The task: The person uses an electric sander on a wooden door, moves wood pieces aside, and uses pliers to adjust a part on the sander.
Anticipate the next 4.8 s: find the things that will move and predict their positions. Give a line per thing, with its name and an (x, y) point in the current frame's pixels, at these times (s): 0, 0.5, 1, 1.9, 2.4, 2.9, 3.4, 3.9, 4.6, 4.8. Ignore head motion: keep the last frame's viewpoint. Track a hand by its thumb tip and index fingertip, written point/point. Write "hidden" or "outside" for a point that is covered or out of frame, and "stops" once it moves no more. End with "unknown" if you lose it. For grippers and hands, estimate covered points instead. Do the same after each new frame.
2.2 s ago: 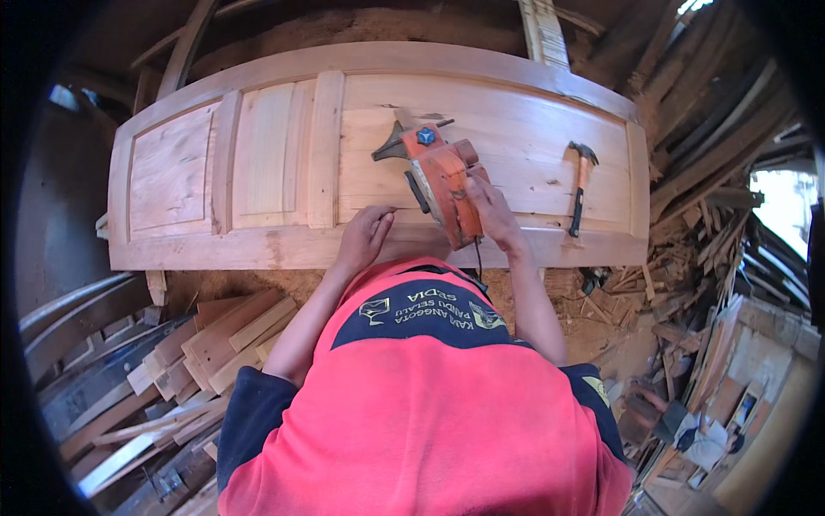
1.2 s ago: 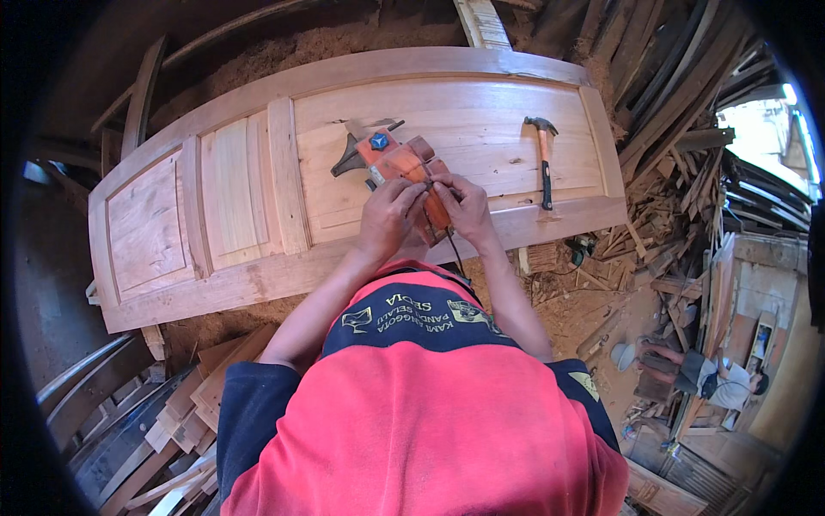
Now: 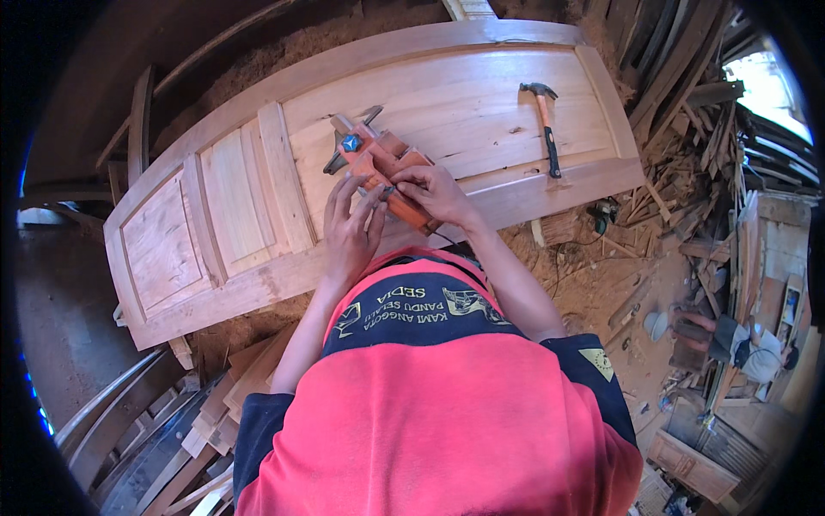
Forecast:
thin dark tie strap: (389, 188) (388, 189) (392, 187) (404, 181) (392, 186) stops
right hand: (399, 187)/(393, 179) (400, 185)/(396, 179) (406, 183)/(401, 179) (414, 178)/(409, 179) (402, 190)/(396, 176) (401, 184)/(398, 178) (411, 199)/(405, 188) (413, 182)/(410, 179) (404, 190)/(395, 179) (403, 187)/(394, 175)

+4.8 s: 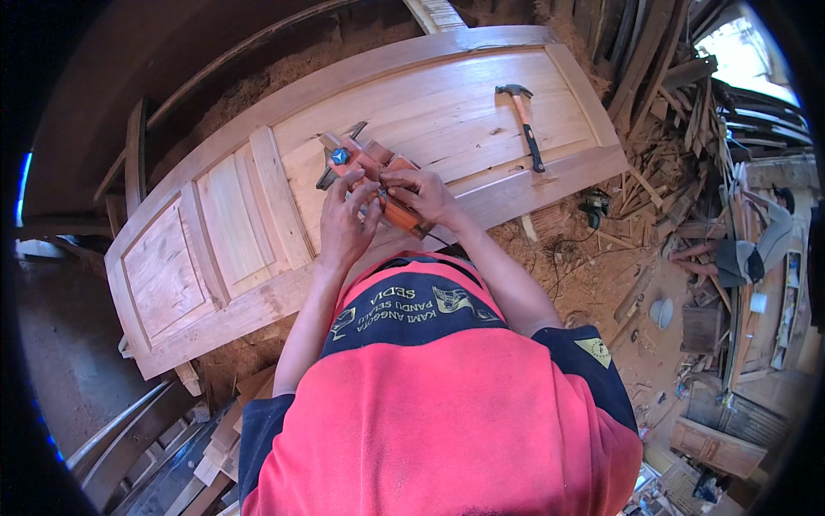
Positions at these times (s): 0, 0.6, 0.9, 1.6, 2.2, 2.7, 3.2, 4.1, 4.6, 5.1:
thin dark tie strap: (383, 195) (391, 207) (388, 208) (392, 176) (397, 150) (456, 153) stops
left hand: (377, 204)/(376, 186) (375, 203)/(377, 184) (377, 208)/(378, 192) (397, 226)/(389, 228) (379, 177)/(371, 145) (374, 229)/(376, 216) (388, 230)/(387, 217) (386, 205)/(385, 220) (382, 202)/(384, 208) (333, 159)/(333, 156)
right hand: (393, 193)/(384, 182) (408, 215)/(411, 205) (394, 213)/(392, 203) (401, 227)/(396, 216) (401, 215)/(400, 197) (433, 216)/(426, 220) (421, 217)/(415, 207) (555, 164)/(548, 162) (385, 193)/(393, 158) (379, 185)/(389, 160)

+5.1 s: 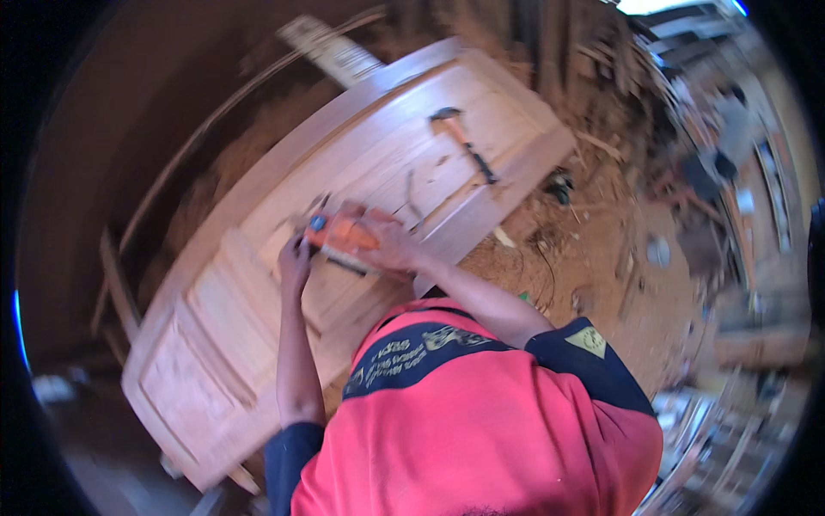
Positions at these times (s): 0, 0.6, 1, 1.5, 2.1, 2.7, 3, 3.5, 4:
orange electric sander/planer: (348, 237) (378, 224) (431, 236) (444, 234) hidden hidden hidden hidden hidden
left hand: (305, 239)/(304, 236) (304, 217)/(303, 222) (294, 209)/(286, 213) (526, 234)/(529, 223) (548, 253)/(548, 248) (622, 299)/(623, 297) (641, 286)/(640, 283) (647, 329)/(646, 327) (689, 384)/(688, 384)
right hand: (355, 252)/(355, 225) (388, 223)/(389, 202) (418, 236)/(414, 222) (520, 395)/(518, 397) (489, 380)/(491, 379) (554, 378)/(551, 379) (616, 385)/(613, 386) (641, 407)/(637, 408) (631, 414)/(625, 415)

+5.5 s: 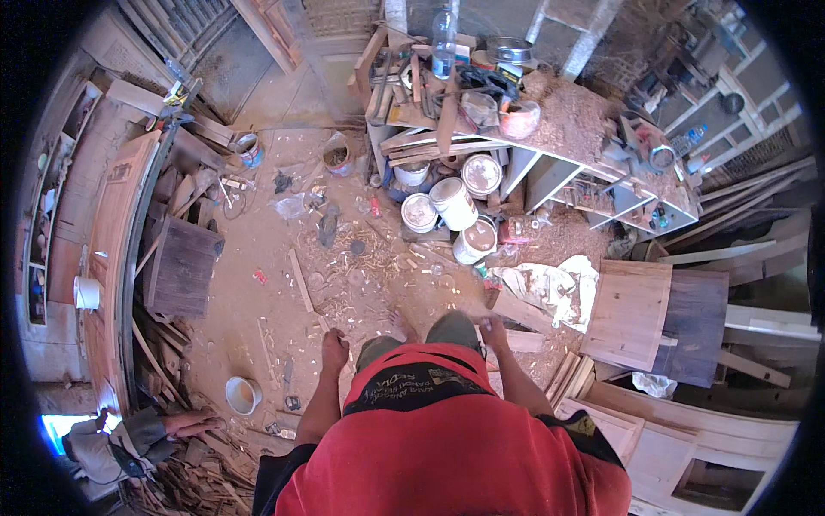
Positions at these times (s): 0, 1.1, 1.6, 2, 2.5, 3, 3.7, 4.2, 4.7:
pliers with black and orange handles: hidden hidden (432, 106) (405, 225) (359, 309) (307, 411) (322, 493) outside outside
left hand: (342, 341)/(341, 335) (344, 358)/(337, 356) (344, 350)/(334, 345) (382, 377)/(373, 378) (496, 412)/(497, 413) (430, 480)/(430, 480) (452, 512)/(453, 510) outside outside
right hand: (479, 323)/(484, 315) (424, 107)/(432, 100) (426, 114)/(427, 109) (407, 229)/(414, 236) (366, 302)/(367, 296) (307, 413)/(307, 403) (326, 494)/(323, 485) outside outside

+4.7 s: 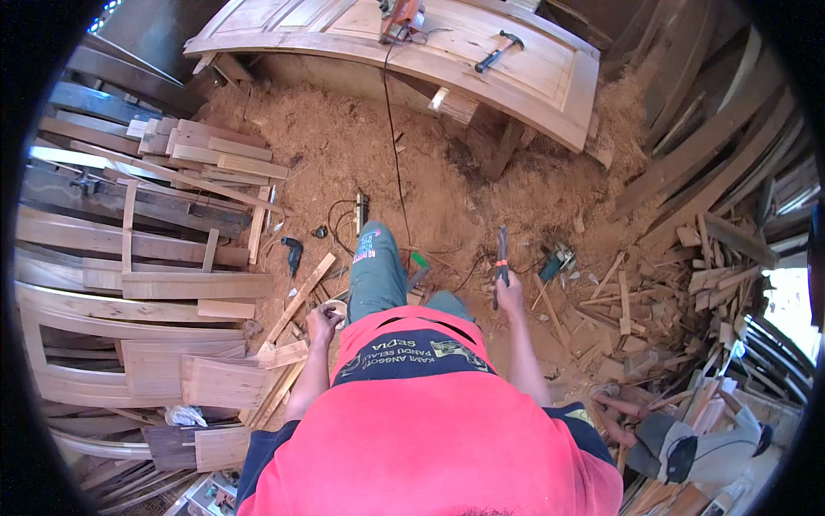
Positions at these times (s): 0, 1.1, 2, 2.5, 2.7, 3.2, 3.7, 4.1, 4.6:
orange electric sander/planer: (402, 19) (402, 19) (389, 6) stops
pliers with black and orange handles: (501, 262) (327, 23) outside (348, 6) (347, 6) (347, 6) (348, 14) stops
left hand: (341, 317)/(333, 310) (330, 31)/(334, 30) outside (335, 7)/(339, 6) (336, 7)/(340, 7) (335, 6)/(341, 6) (342, 16)/(341, 15) (339, 12)/(340, 11) (331, 18)/(338, 17)
right hand: (498, 279)/(496, 277) (329, 31)/(333, 31) (380, 4)/(396, 1) (375, 2)/outside (376, 2)/outside outside (379, 4)/(395, 0) (373, 9)/(391, 4) (372, 7)/outside

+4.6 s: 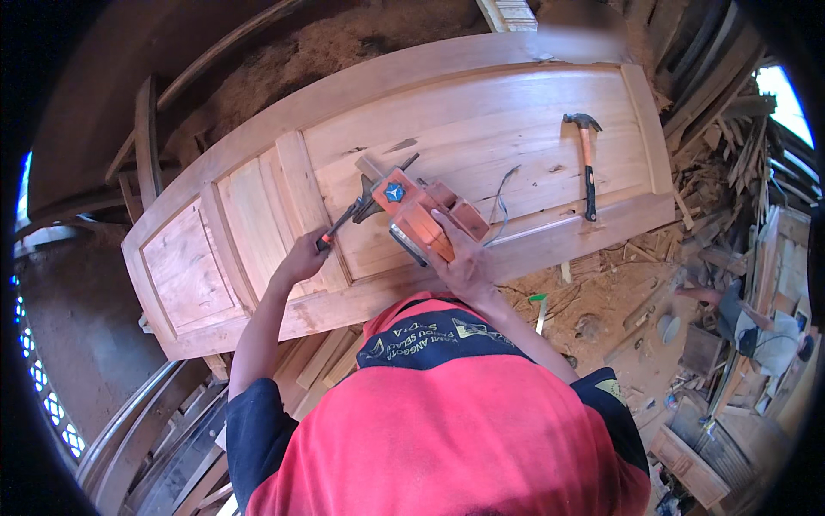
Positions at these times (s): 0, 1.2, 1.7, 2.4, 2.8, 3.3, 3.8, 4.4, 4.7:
pliers with black and orange handles: (333, 231) (318, 239) (318, 231) (317, 235) (310, 243) (259, 264) (327, 252) (401, 189) (391, 189)
left hand: (327, 250)/(330, 237) (313, 256)/(314, 249) (309, 238)/(308, 230) (308, 246)/(309, 240) (307, 257)/(307, 249) (267, 285)/(265, 280) (342, 263)/(347, 248) (403, 210)/(409, 195) (396, 178)/(415, 192)
right hand: (429, 249)/(439, 211) (421, 255)/(430, 217) (423, 248)/(435, 214) (424, 248)/(439, 212) (427, 245)/(441, 210) (447, 231)/(466, 207) (415, 258)/(439, 209) (412, 266)/(436, 210) (428, 261)/(457, 207)

